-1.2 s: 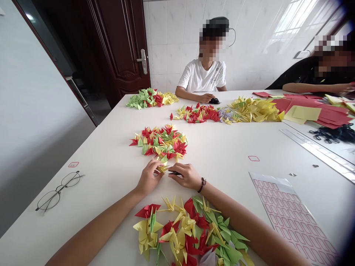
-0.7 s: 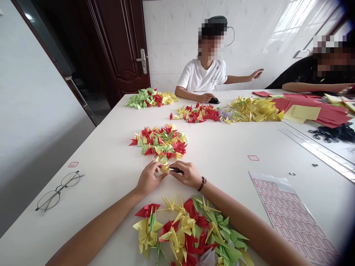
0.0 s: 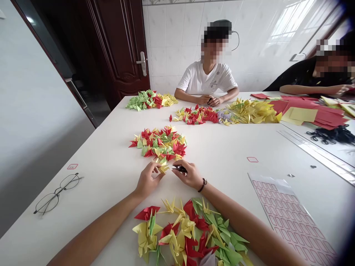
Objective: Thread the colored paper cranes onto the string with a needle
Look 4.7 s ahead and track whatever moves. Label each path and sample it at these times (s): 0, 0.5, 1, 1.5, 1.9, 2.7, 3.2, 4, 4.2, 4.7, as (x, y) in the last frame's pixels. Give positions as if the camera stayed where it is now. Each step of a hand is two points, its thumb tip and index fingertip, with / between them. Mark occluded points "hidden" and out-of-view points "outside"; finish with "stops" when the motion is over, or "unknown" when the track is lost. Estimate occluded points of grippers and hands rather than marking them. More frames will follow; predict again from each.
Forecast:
small black tool: (181, 169) (182, 168) (178, 171) (177, 172) hidden hidden hidden (186, 161) stops
right hand: (173, 170)/(173, 166) (173, 169)/(174, 166) (171, 170)/(172, 170) (170, 170)/(170, 169) (170, 172)/(170, 171) (170, 172)/(170, 172) (171, 171)/(171, 171) (178, 160)/(180, 159) stops

